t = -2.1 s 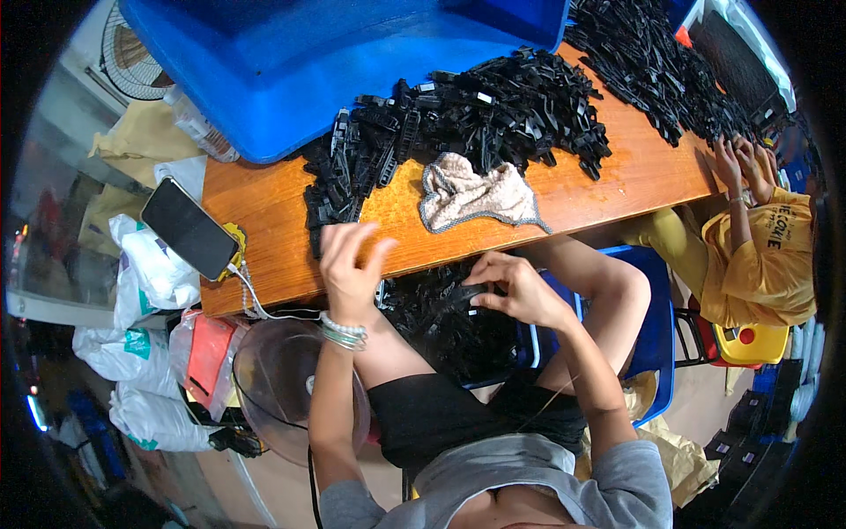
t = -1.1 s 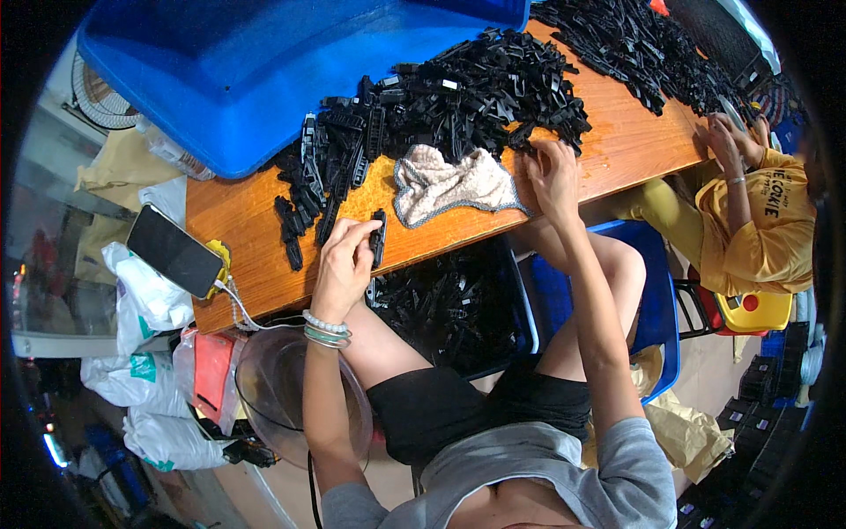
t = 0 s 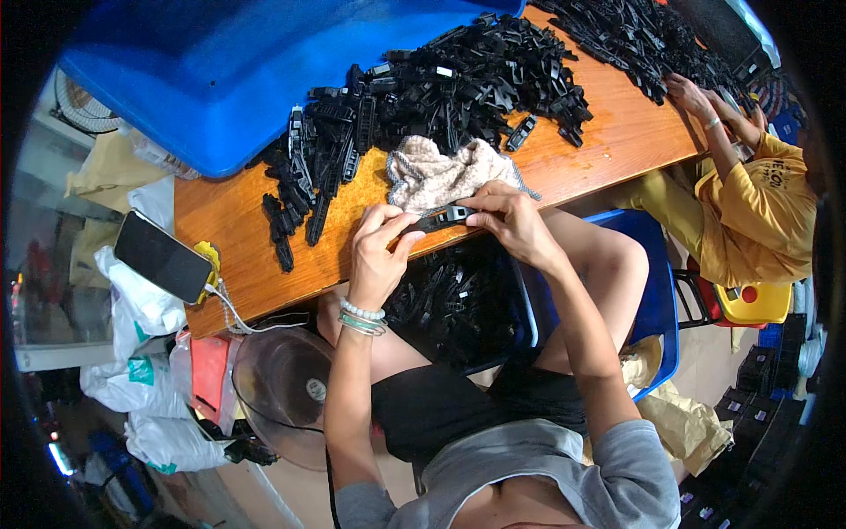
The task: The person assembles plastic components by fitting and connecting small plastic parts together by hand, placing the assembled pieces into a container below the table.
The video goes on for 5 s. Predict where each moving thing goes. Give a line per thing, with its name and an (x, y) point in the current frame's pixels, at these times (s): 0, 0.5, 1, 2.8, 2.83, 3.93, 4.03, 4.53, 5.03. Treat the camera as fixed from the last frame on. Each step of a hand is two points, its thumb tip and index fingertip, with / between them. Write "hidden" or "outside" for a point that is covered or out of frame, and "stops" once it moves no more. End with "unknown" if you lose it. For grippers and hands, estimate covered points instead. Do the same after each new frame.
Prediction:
beige cloth rag: (449, 173) (449, 173) (415, 185) (404, 174) stops
long black plastic part: (316, 221) (316, 221) (315, 225) (374, 252) (378, 251) (401, 234) (403, 237) (402, 255) hidden
small black plastic clip: hidden hidden hidden (460, 188) (459, 188) (431, 205) (431, 222) (419, 248) hidden
left hand: (416, 231)/(412, 217) (391, 226)/(381, 212) (322, 223)/(311, 214) (375, 256)/(367, 243) (379, 255)/(373, 241) (391, 245)/(384, 230) (393, 245)/(385, 229) (397, 254)/(386, 235) (284, 258)/(270, 253)
right hand: (469, 220)/(460, 204) (477, 234)/(469, 214) (429, 216)/(426, 205) (452, 183)/(462, 167) (449, 184)/(461, 169) (443, 209)/(440, 187) (438, 235)/(429, 213) (432, 253)/(421, 228) (423, 170)/(435, 155)

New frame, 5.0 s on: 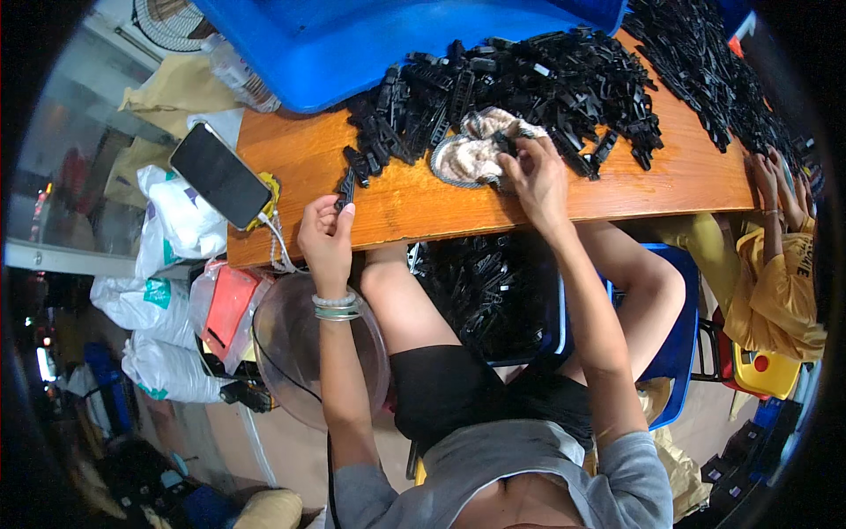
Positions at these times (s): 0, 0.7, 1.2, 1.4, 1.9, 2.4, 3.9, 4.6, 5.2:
beige cloth rag: (478, 149) (478, 149) (478, 149) (486, 150) (494, 156) stops
long black plastic part: (344, 193) (324, 298) (426, 197) (439, 212) (456, 224) (452, 219) hidden hidden hidden
small black plastic clip: (504, 143) (518, 137) (509, 171) (485, 186) (478, 231) (466, 223) hidden hidden hidden
long black plastic part: (357, 165) (357, 165) (357, 165) (357, 165) (357, 165) (357, 165) (496, 195) (491, 208) (491, 206)
small black plastic clip: hidden hidden hidden hidden hidden hidden (526, 174) (519, 208) (509, 207)
left hand: (349, 205)/(335, 198) (315, 306)/(314, 293) (415, 212)/(414, 195) (423, 221)/(419, 210) (445, 227)/(437, 206) (438, 222)/(444, 208) (472, 205)/(471, 188) (477, 218)/(473, 199) (480, 218)/(478, 200)
right hand: (504, 155)/(518, 144) (525, 144)/(523, 128) (508, 184)/(507, 161) (492, 193)/(489, 171) (482, 244)/(487, 221) (469, 236)/(473, 214) (518, 177)/(522, 157) (529, 214)/(530, 195) (517, 217)/(514, 195)

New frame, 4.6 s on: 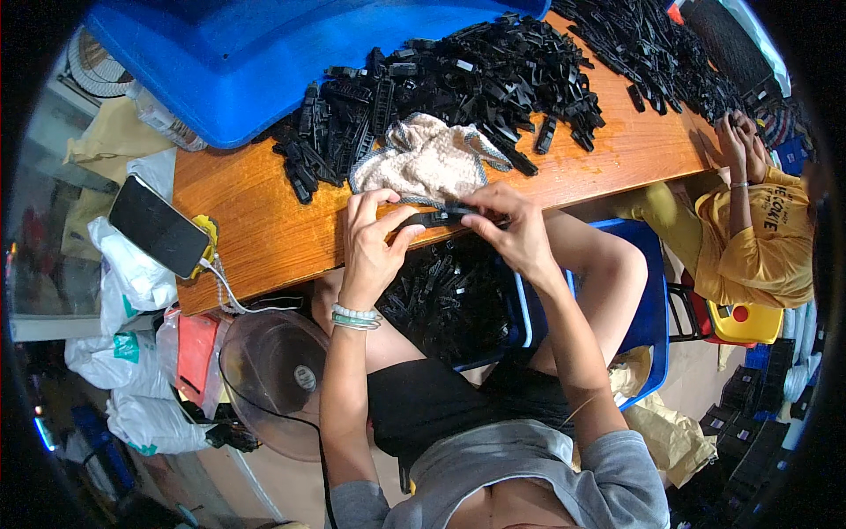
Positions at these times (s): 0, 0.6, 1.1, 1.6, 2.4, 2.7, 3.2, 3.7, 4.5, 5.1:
small black plastic clip: (459, 212) (448, 212) (436, 213) hidden hidden hidden hidden hidden hidden hidden
long black plastic part: (299, 185) (299, 185) (299, 185) (299, 185) (431, 215) (426, 218) (436, 222) (444, 219) hidden hidden
small black plastic clip: hidden hidden hidden hidden hidden (489, 148) (453, 218) (462, 216) hidden hidden
long black plastic part: hidden hidden hidden hidden hidden hidden (513, 163) (513, 163) (468, 162) (429, 163)
left hand: (417, 229)/(410, 210) (419, 228)/(415, 210) (424, 227)/(420, 209) (290, 188)/(289, 164) (419, 225)/(408, 213) (413, 224)/(406, 209) (423, 226)/(419, 210) (421, 227)/(420, 213) (507, 178)/(517, 170) (436, 177)/(431, 164)
right hand: (470, 217)/(469, 197) (458, 221)/(451, 199) (447, 224)/(443, 204) (471, 206)/(468, 199) (511, 135)/(505, 119) (499, 160)/(489, 144) (458, 230)/(449, 206) (472, 223)/(462, 204) (545, 152)/(541, 148) (515, 140)/(518, 132)

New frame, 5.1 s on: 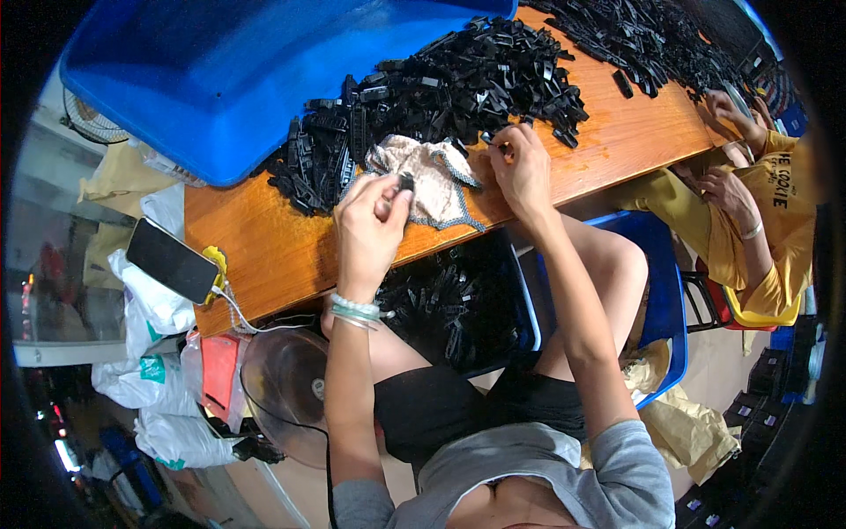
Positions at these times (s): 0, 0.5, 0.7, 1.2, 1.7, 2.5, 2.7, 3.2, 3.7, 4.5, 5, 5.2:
beige cloth rag: (428, 180) (428, 180) (428, 180) (428, 180) (428, 180) (397, 191) (388, 185) (438, 128) (671, 122) (628, 139) stops
long black plastic part: (402, 185) (399, 205) (419, 202) (417, 204) (349, 351) hidden hidden hidden hidden hidden hidden hidden
small black plastic clip: (504, 149) (468, 194) (452, 190) (431, 200) hidden hidden hidden hidden hidden hidden hidden hidden
heap of black plastic parts: (423, 101) (423, 101) (423, 101) (423, 101) (423, 101) (423, 101) (427, 104) (431, 83) (434, 94) (420, 107) (419, 132) (414, 128)
left hand: (412, 197)/(406, 185) (396, 212)/(384, 199) (406, 212)/(399, 193) (416, 217)/(411, 200) (347, 362)/(338, 350) (318, 172)/(286, 155) (336, 130)/(311, 99) (334, 148)/(322, 126) (426, 225)/(421, 179) (407, 222)/(373, 153) (423, 212)/(372, 152) (407, 194)/(351, 146)
right hand: (493, 148)/(494, 139) (476, 200)/(478, 182) (455, 200)/(453, 180) (440, 215)/(433, 193) (476, 198)/(472, 190) (458, 194)/(469, 155) (388, 222)/(391, 180) (480, 126)/(462, 114) (665, 126)/(665, 125) (392, 74)/(408, 60) (386, 100)/(398, 79) (453, 94)/(448, 80)

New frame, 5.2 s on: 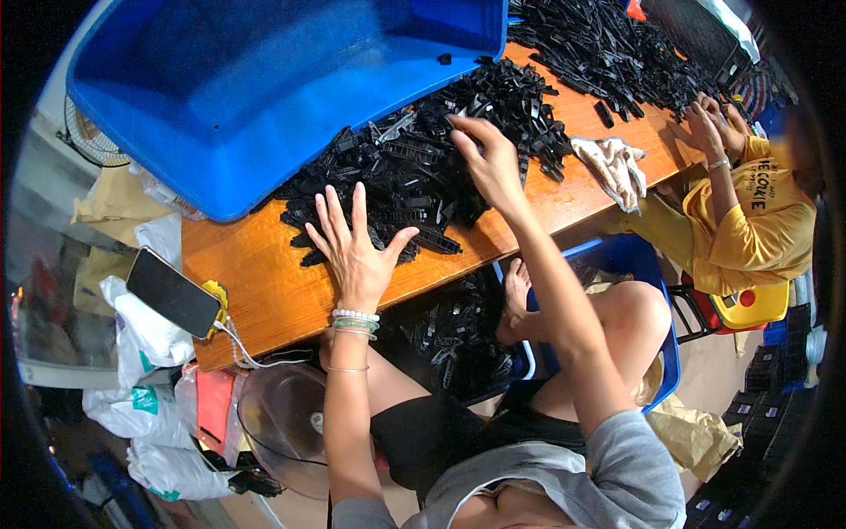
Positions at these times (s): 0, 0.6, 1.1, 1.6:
long black plastic part: (436, 241) (429, 258) (424, 272) (423, 269)
left hand: (412, 229)/(359, 181) (452, 254)/(457, 231) (418, 278)/(411, 269) (407, 278)/(404, 264)
right hand: (456, 132)/(451, 118) (479, 212)/(476, 202) (465, 205)/(471, 198) (469, 220)/(468, 209)

